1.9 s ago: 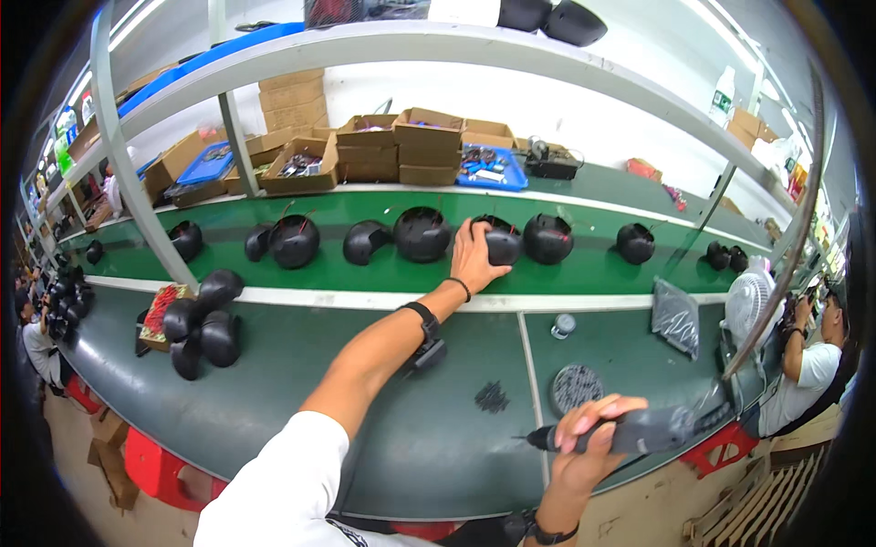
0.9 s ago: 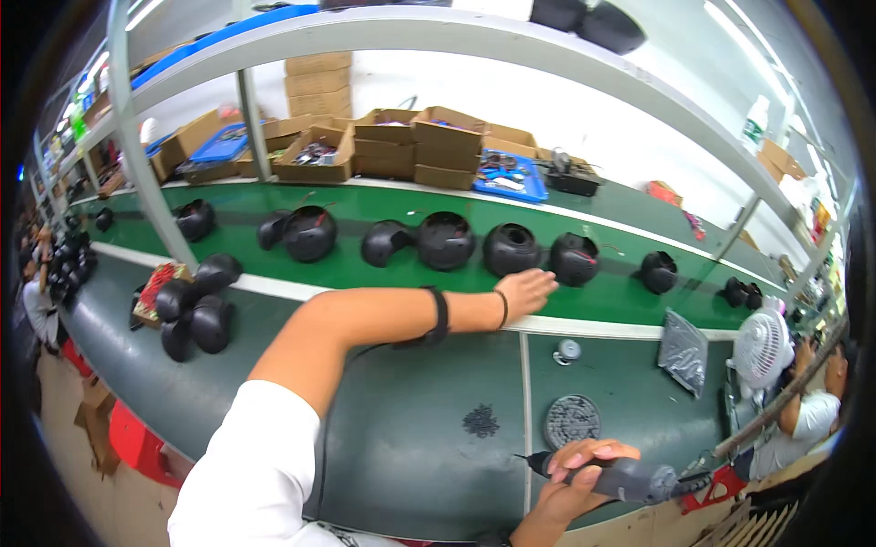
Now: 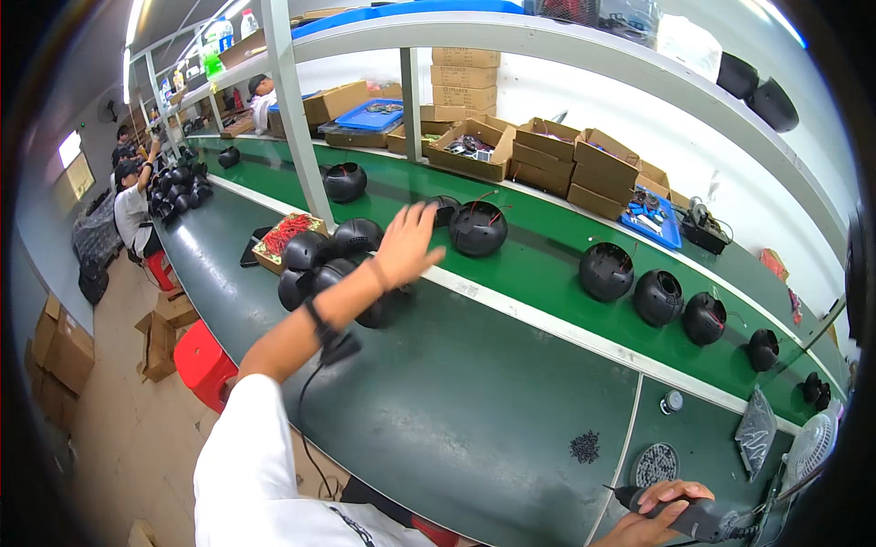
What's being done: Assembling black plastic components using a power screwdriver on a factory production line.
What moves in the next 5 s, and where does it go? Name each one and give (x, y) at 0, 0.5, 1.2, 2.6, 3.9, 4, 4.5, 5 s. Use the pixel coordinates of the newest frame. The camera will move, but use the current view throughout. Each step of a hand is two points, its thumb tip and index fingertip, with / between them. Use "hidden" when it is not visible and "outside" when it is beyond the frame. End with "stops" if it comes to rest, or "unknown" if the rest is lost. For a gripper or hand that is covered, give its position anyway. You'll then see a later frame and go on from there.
gray power screwdriver: (673, 513) (656, 504) (669, 501) outside (469, 440) (472, 427) (451, 419) (525, 461)
black curved plastic cover: (443, 211) (429, 191) (217, 282) (226, 290) stops
black round housing with red wires: (605, 271) (605, 271) (605, 271) (634, 282) (588, 363) stops
black round housing with red wires: (704, 319) (704, 319) (704, 319) (704, 319) (730, 332) (719, 331) (737, 377) (725, 439)
left hand: (438, 259)/(431, 208) (415, 206)/(419, 173) (228, 288)/(212, 270) (635, 311)/(643, 264) (500, 477)/(492, 443) (493, 474)/(482, 444) (484, 455)/(471, 424) (533, 500)/(535, 476)
right hand: (682, 503)/(692, 489) (684, 504)/(694, 489) (687, 483)/(686, 479) (707, 532)/(710, 531) (719, 350)/(754, 320) (708, 334)/(738, 304) (722, 381)/(744, 349) (710, 441)/(752, 389)

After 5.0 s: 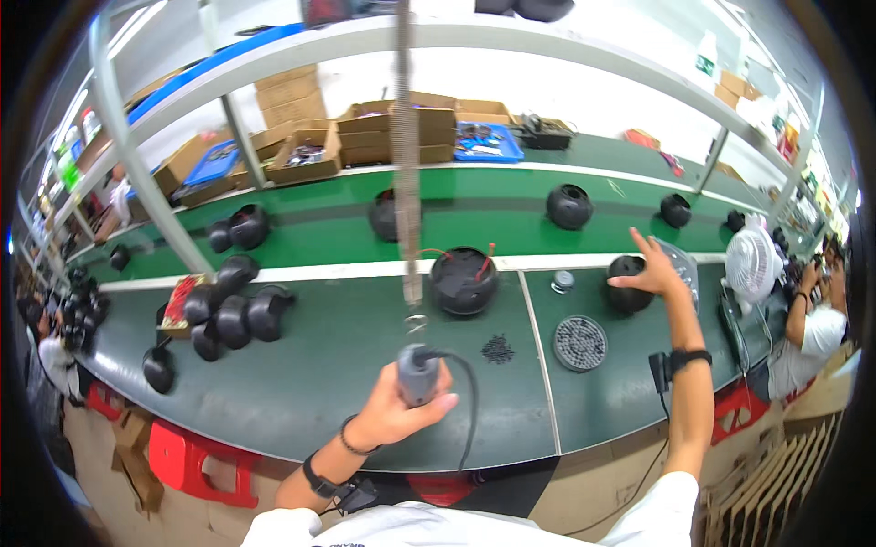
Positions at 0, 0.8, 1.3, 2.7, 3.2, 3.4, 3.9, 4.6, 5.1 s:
gray power screwdriver: (418, 373) (597, 387) (562, 466) (656, 411) (616, 394) (621, 402) (586, 325) (540, 282) (539, 284)
black round housing with red wires: (630, 283) (600, 275) stops
black round housing with red wires: (391, 215) (391, 215) (398, 216) (343, 291) stops
black round housing with red wires: (248, 227) (248, 227) (248, 227) (255, 220) (381, 364) (385, 367) (404, 368) (407, 381) (409, 381)
left hand: (447, 403)/(435, 383) (394, 257)/(368, 207) (405, 237)/(382, 193) (267, 216)/(226, 211) (378, 405)/(404, 344) (391, 421)/(410, 350) (419, 412)/(427, 336) (413, 420)/(436, 361) (414, 420)/(439, 358)
right hand: (612, 290)/(629, 231) (561, 398)/(605, 349) (500, 490)/(510, 473) (624, 386)/(637, 387) (575, 383)/(595, 377) (577, 390)/(599, 383) (543, 313)/(555, 315) (510, 266)/(517, 275) (510, 268)/(516, 277)

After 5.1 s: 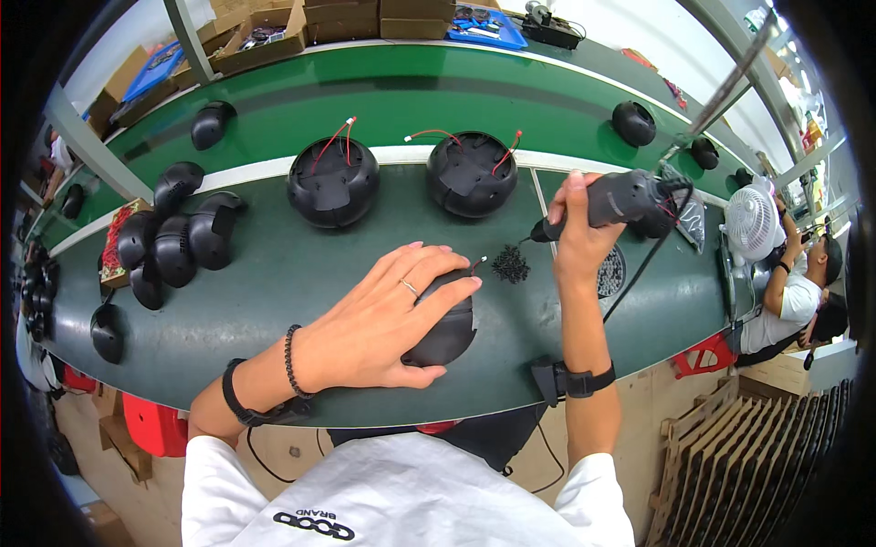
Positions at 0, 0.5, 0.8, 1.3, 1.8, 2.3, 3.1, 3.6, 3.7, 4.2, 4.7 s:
gray power screwdriver: (605, 202) (662, 321) (652, 343) (648, 348) (638, 320) (594, 320) (658, 226) (616, 224) (614, 223) (654, 314) (650, 318)
left hand: (434, 365)/(476, 285) (460, 356)/(486, 291) (463, 348)/(468, 330) (456, 361)/(469, 324) (438, 345)/(470, 273) (438, 347)/(472, 280) (435, 348)/(470, 282) unknown
right hand: (571, 173)/(575, 186) (732, 300)/(694, 292) (730, 325)/(690, 318) (723, 326)/(683, 320) (652, 280)/(626, 286) (544, 300)/(556, 293) (635, 191)/(628, 200) (588, 192)/(582, 213) (587, 192)/(582, 212) (725, 282)/(692, 284) (737, 280)/(702, 284)

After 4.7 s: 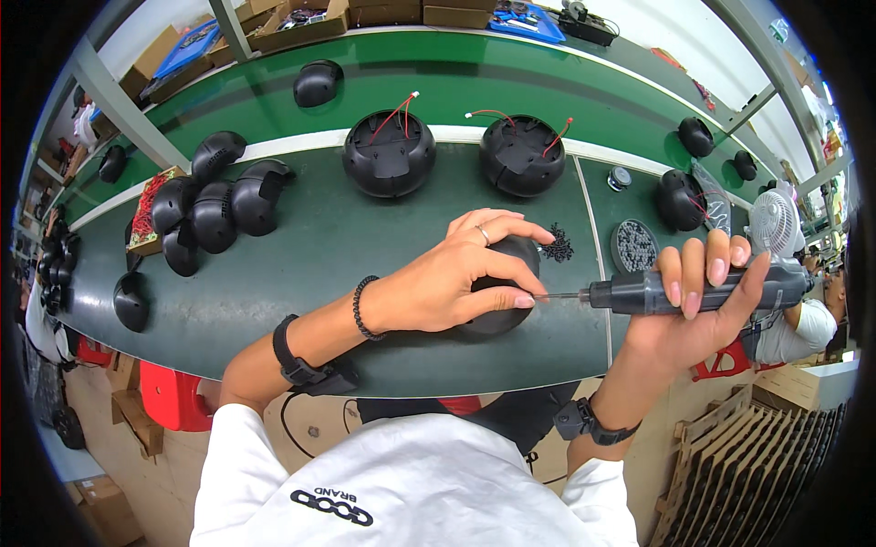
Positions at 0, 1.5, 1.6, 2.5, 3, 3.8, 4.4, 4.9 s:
gray power screwdriver: (695, 291) (695, 290) (695, 290) (691, 288) (705, 283) (684, 296) (649, 293) (687, 309)
black round housing with red wires: (493, 283) (480, 283) (481, 283) (485, 286) (487, 281) (505, 269) stops
left hand: (523, 313)/(535, 302) (523, 272)/(532, 258) (523, 275)/(532, 260) (521, 271)/(536, 253) (504, 326)/(545, 236) (508, 325)/(531, 221) (509, 323)/(531, 220) (506, 327)/(523, 214)
right hand: (767, 261)/(740, 260) (777, 284)/(750, 270) (777, 284)/(750, 270) (776, 281)/(748, 267) (776, 261)/(752, 256) (726, 255)/(693, 264) (674, 267)/(639, 273) (729, 301)/(690, 280)

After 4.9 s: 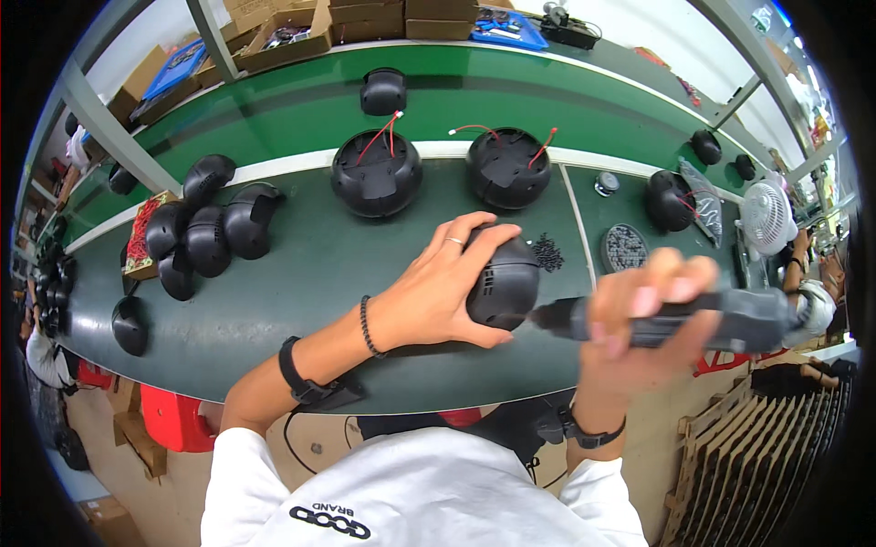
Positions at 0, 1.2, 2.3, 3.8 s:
gray power screwdriver: (677, 319) (652, 207) (703, 345) (684, 336)
black round housing with red wires: (494, 280) (511, 310) (517, 314) (533, 314)
left hand: (501, 339)/(513, 228) (515, 362)/(537, 288) (532, 352)/(534, 348) (523, 367)/(575, 315)
right hand: (720, 309)/(680, 290) (622, 185)/(617, 197) (776, 327)/(751, 327) (695, 304)/(653, 315)

